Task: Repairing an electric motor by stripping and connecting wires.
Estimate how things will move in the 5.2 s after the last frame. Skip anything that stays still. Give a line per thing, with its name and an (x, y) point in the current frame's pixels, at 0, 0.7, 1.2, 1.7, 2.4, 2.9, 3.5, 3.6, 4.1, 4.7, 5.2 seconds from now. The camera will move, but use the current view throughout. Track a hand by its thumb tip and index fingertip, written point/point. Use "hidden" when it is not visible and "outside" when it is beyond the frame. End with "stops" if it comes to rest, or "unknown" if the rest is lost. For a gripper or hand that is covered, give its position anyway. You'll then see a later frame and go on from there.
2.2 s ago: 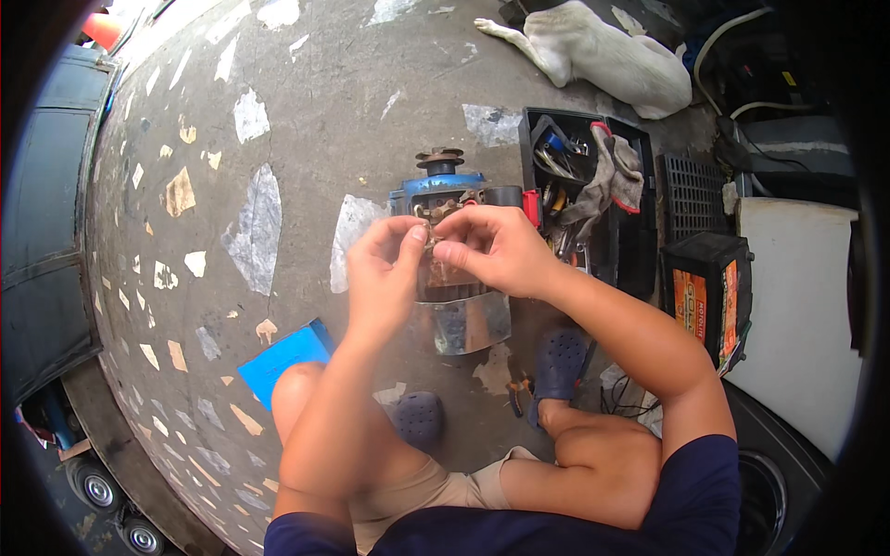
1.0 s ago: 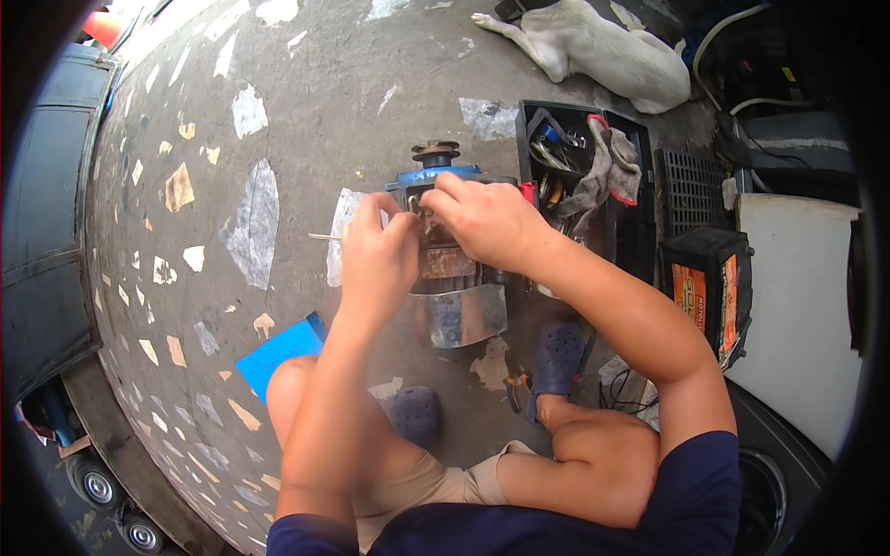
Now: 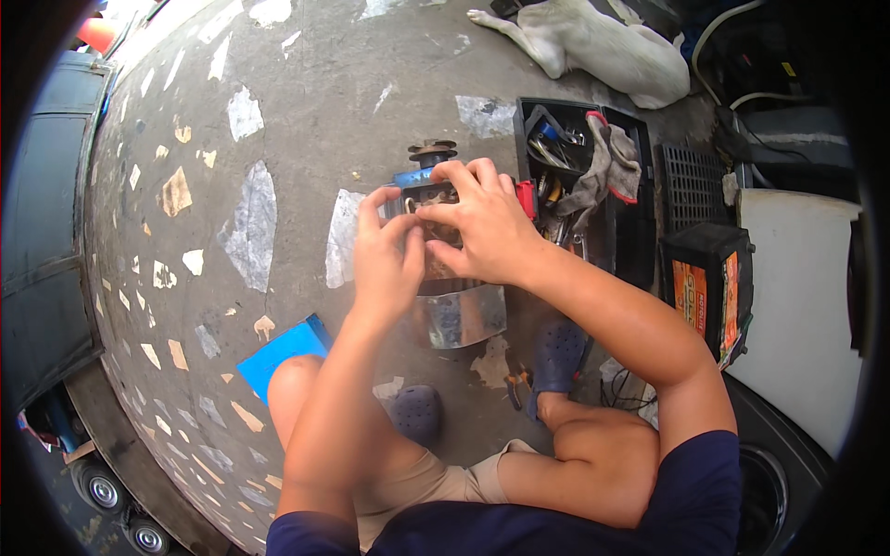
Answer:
short cream-colored wire: hidden hidden hidden hidden hidden (410, 234) (390, 224) (387, 222) (369, 214) (417, 238) (434, 254)
left hand: (420, 234)/(421, 222) (419, 232)/(418, 222) (429, 235)/(432, 216) (427, 234)/(430, 215) (428, 231)/(430, 212) (415, 235)/(412, 216) (420, 227)/(419, 221) (420, 227)/(419, 219) (385, 210)/(383, 203) (427, 234)/(422, 228) (451, 254)/(446, 246)
right hand: (438, 244)/(428, 215) (443, 234)/(445, 216) (445, 230)/(453, 219) (449, 241)/(442, 217) (448, 231)/(451, 218) (443, 231)/(444, 213) (444, 229)/(449, 217) (444, 230)/(450, 218) (447, 229)/(448, 215) (447, 263)/(438, 208) (475, 252)/(474, 235)

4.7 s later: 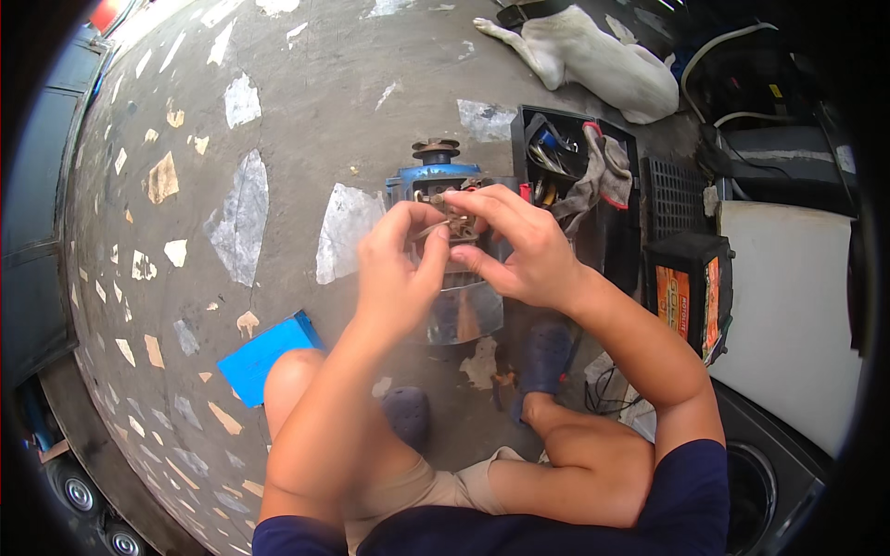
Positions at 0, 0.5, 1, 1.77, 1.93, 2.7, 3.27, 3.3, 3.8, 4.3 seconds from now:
short cream-colored wire: (428, 229) (446, 246) (465, 252) (457, 260) (483, 267) (472, 273) (449, 288) (447, 290) (485, 259) (488, 258)
left hand: (438, 226)/(433, 220) (463, 246)/(458, 238) (463, 248)/(464, 256) (472, 260)/(468, 259) (478, 265)/(477, 270) (482, 266)/(479, 264) (474, 264)/(471, 257) (474, 263)/(470, 255) (477, 265)/(483, 250) (479, 267)/(481, 250)
right hand: (459, 255)/(456, 200) (485, 245)/(485, 229) (497, 271)/(478, 236) (504, 270)/(501, 242) (514, 275)/(508, 257) (502, 271)/(502, 273) (500, 257)/(506, 257) (501, 255)/(504, 255) (497, 255)/(499, 245) (505, 252)/(502, 237)

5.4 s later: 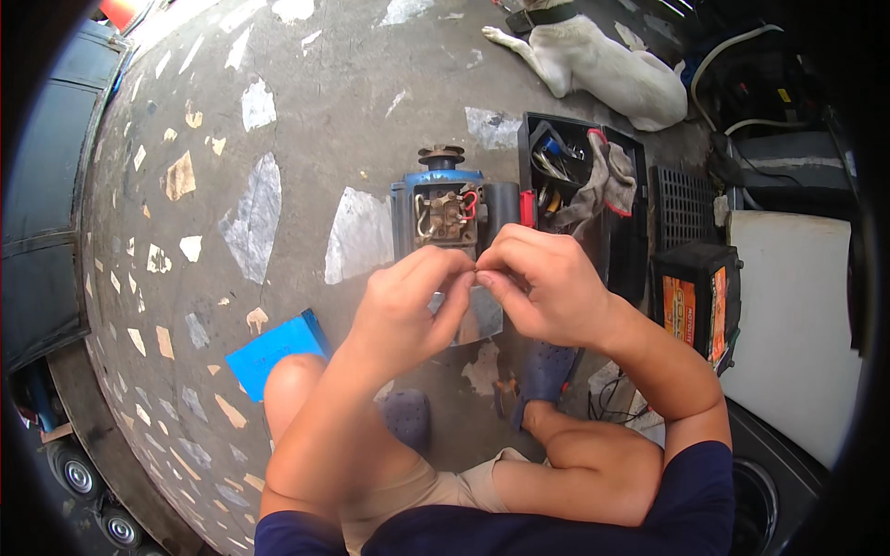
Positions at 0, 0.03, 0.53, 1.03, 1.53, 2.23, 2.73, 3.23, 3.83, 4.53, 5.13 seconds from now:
short cream-colored wire: (471, 271) (471, 272) (452, 268) (442, 244) (439, 245) (434, 224) (437, 226) (452, 226) hidden hidden hidden
left hand: (466, 277)/(466, 267) (467, 278)/(465, 268) (441, 265)/(446, 259) (418, 235)/(420, 230) (424, 215)/(419, 212) (428, 225)/(425, 218) (431, 227)/(428, 218) (435, 234)/(437, 222) (431, 228)/(431, 217) stops
right hand: (490, 278)/(492, 270) (489, 278)/(492, 271) (470, 263)/(469, 265) (476, 244)/(474, 234) (468, 237)/(468, 226) (443, 229)/(444, 224) (449, 233)/(450, 225) (472, 230)/(474, 220) (449, 231)/(454, 225) (451, 220)/(454, 214) (453, 234)/(452, 223)

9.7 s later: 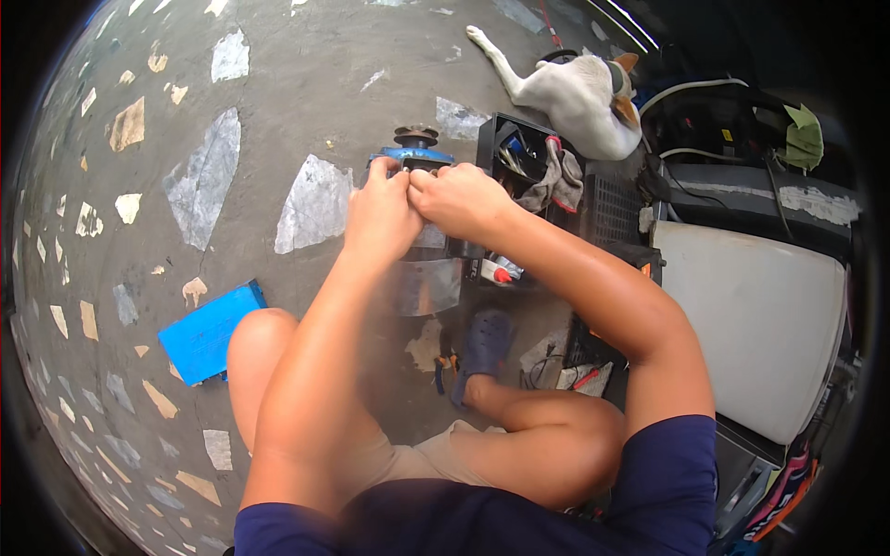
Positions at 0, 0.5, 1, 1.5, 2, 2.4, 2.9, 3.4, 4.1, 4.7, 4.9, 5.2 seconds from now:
pliers with blue and orange handles: (446, 368) (446, 368) (442, 353) (481, 334) (446, 187) (444, 185) (437, 182) (444, 187) (436, 187) (443, 188) (443, 181) (448, 194)
right hand: (430, 203)/(429, 195) (432, 341)/(458, 335) (434, 375)/(453, 351) (491, 358)/(489, 328) (494, 204)/(495, 192) (484, 204)/(482, 191) (478, 208)/(479, 188) (492, 216)/(500, 197) (483, 204)/(483, 186) (483, 202)/(486, 186) (491, 211)/(490, 197) (494, 225)/(495, 207)

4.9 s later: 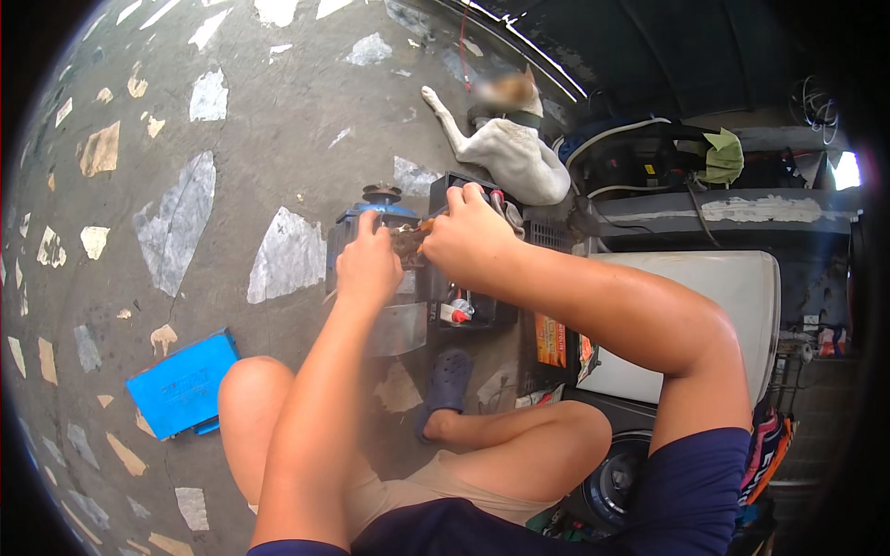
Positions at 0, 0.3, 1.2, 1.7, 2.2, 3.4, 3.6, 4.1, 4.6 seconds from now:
pliers with blue and orange handles: (421, 234) (425, 245) (426, 253) (421, 239) (425, 246) (427, 234) (424, 237) (425, 240) (431, 233)
right hand: (458, 258)/(456, 246) (460, 270)/(459, 255) (449, 278)/(458, 260) (452, 250)/(454, 236) (456, 270)/(457, 255) (460, 250)/(461, 237) (449, 248)/(450, 233) (462, 267)/(458, 255) (461, 261)/(463, 243)

